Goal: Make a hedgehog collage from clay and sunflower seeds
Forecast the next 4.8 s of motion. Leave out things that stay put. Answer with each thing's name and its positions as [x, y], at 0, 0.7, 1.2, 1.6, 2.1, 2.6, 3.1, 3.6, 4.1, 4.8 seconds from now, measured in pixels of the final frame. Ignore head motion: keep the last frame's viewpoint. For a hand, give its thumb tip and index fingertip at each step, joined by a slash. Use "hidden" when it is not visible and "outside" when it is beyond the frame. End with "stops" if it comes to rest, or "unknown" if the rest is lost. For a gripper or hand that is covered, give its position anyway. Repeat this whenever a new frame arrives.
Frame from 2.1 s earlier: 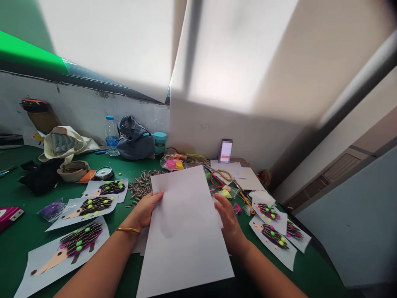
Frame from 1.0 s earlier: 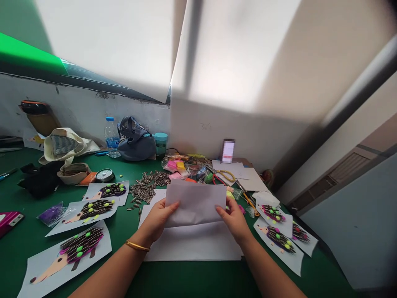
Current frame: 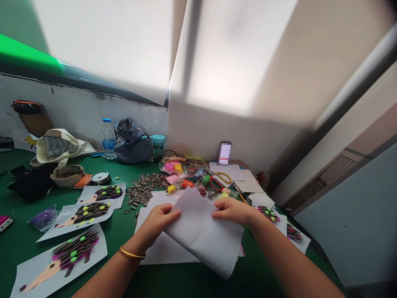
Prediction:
white paper sheet: [203, 231] [203, 233] [202, 234] [195, 212] [200, 213] [195, 222] [192, 226] [189, 232] [195, 217] [202, 209]
left hand: [182, 211]/[183, 215] [182, 211]/[182, 216] [182, 211]/[181, 216] [180, 207]/[186, 201] [186, 211]/[184, 213] [184, 208]/[185, 205] [179, 203]/[179, 200] [170, 196]/[170, 202] unknown
right hand: [212, 218]/[220, 219] [210, 217]/[218, 221] [210, 218]/[217, 222] [207, 203]/[207, 209] [212, 208]/[211, 214] [209, 217]/[206, 222] [205, 221]/[206, 228] [203, 225]/[203, 230] [209, 217]/[208, 225] [217, 212]/[213, 219]

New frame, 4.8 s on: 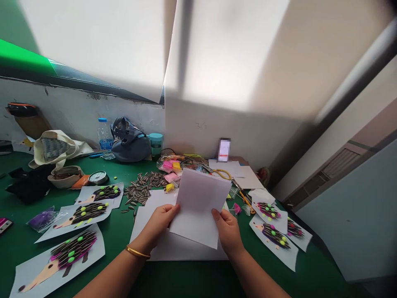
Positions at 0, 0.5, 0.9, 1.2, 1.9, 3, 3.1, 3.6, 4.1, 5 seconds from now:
white paper sheet: [199, 207] [194, 198] [198, 226] [201, 223] [190, 220] [183, 191] [183, 193] [181, 198] [176, 192] [173, 192]
yellow utility knife: [243, 197] [243, 197] [243, 197] [243, 197] [243, 197] [244, 191] [244, 192] [248, 182] [219, 202] [228, 230]
left hand: [182, 205]/[182, 215] [178, 201]/[178, 208] [192, 217]/[195, 222] [194, 214]/[196, 219] [172, 197]/[175, 198] [181, 195]/[181, 190] [179, 197]/[180, 192] [178, 200]/[176, 192] [172, 197]/[171, 189] [170, 196]/[168, 190]
right hand: [214, 210]/[211, 217] [231, 202]/[230, 196] [209, 212]/[207, 218] [212, 216]/[210, 222] [230, 210]/[224, 212] [238, 188]/[237, 188] [242, 189]/[244, 191] [245, 181]/[247, 182] [221, 197]/[215, 194] [218, 230]/[216, 219]

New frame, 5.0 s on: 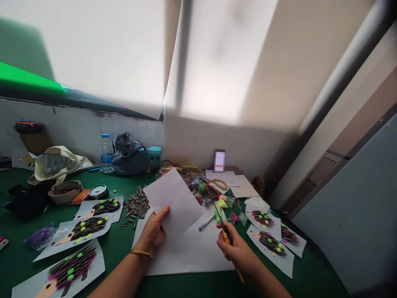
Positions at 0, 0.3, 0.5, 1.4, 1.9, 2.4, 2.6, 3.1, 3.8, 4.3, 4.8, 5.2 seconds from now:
white paper sheet: [174, 203] [174, 205] [173, 205] [173, 204] [176, 208] [176, 206] [175, 206] [173, 203] [172, 212] [173, 216] [174, 218] [174, 219]
yellow utility knife: [227, 238] [219, 238] [219, 241] [217, 273] [231, 294] outside outside [228, 271] [230, 257] stops
right hand: [217, 238]/[216, 228] [215, 241]/[210, 228] [214, 242]/[208, 229] [212, 257]/[204, 244] [226, 280]/[214, 250] [224, 284]/[211, 251] [223, 281]/[212, 250] [223, 263]/[215, 242] [226, 248]/[220, 228] stops

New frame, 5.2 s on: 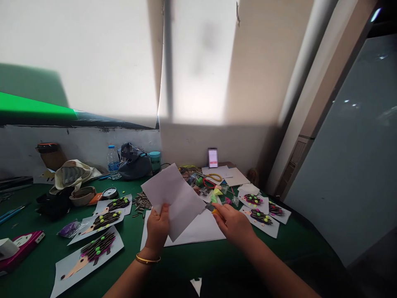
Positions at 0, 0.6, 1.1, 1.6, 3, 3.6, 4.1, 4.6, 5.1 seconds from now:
white paper sheet: [174, 200] [174, 200] [175, 202] [179, 205] [170, 201] [173, 202] [173, 204] [177, 209] [180, 214]
yellow utility knife: [216, 214] [217, 212] [216, 213] [213, 216] [211, 215] [213, 218] [208, 215] stops
left hand: [167, 203]/[166, 202] [168, 203]/[166, 204] [169, 204]/[168, 205] [172, 207]/[172, 209] [168, 209]/[164, 208] [170, 209]/[167, 210] [168, 212]/[166, 211] [173, 215]/[171, 215] [178, 218]/[176, 217]
right hand: [216, 213]/[212, 203] [216, 212]/[213, 202] [216, 213]/[213, 203] [214, 218]/[211, 209] [214, 219]/[209, 206] [217, 221]/[212, 209] [211, 219]/[207, 207] [211, 220]/[206, 207] [217, 224]/[206, 208]

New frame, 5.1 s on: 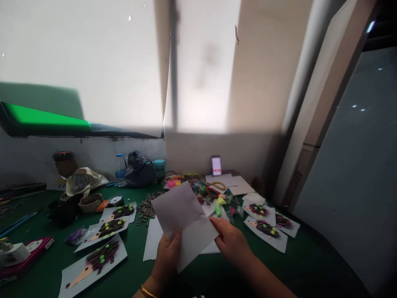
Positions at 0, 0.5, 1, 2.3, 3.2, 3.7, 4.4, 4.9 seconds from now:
white paper sheet: [184, 223] [185, 226] [182, 229] [187, 233] [185, 236] [187, 238] [189, 241] [191, 241]
left hand: [181, 227]/[180, 226] [182, 231]/[181, 227] [173, 224]/[174, 222] [178, 229]/[179, 230] [175, 227]/[176, 228] [178, 230]/[177, 230] [181, 231]/[180, 230] [180, 228]/[182, 227]
right hand: [221, 234]/[210, 217] [224, 237]/[213, 219] [222, 235]/[212, 217] [229, 241]/[214, 218] [224, 235]/[214, 219] [219, 228]/[213, 216] [221, 231]/[215, 219] [217, 229]/[212, 217]

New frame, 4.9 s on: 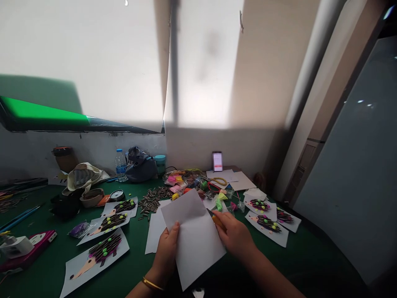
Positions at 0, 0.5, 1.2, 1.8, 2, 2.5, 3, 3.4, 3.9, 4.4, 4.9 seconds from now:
white paper sheet: [192, 236] [193, 237] [192, 234] [194, 236] [194, 237] [196, 238] stops
yellow utility knife: [216, 219] [218, 219] [217, 219] [217, 214] [215, 212] [215, 212] [215, 211] [215, 211] [216, 214] [216, 213] [221, 209]
left hand: [181, 223]/[183, 222] [182, 225]/[184, 224] [176, 218]/[179, 213] [179, 219]/[183, 217] [180, 220]/[184, 219] [182, 221]/[187, 222] [179, 218]/[186, 217] [180, 220]/[188, 220] stops
right hand: [219, 224]/[213, 212] [220, 221]/[215, 210] [219, 223]/[214, 210] [219, 217]/[214, 206] [218, 215]/[213, 203] [218, 215]/[213, 204] [216, 215]/[211, 203] [218, 215]/[213, 204] [219, 217]/[214, 206] [218, 216]/[213, 205] [223, 211]/[220, 199]

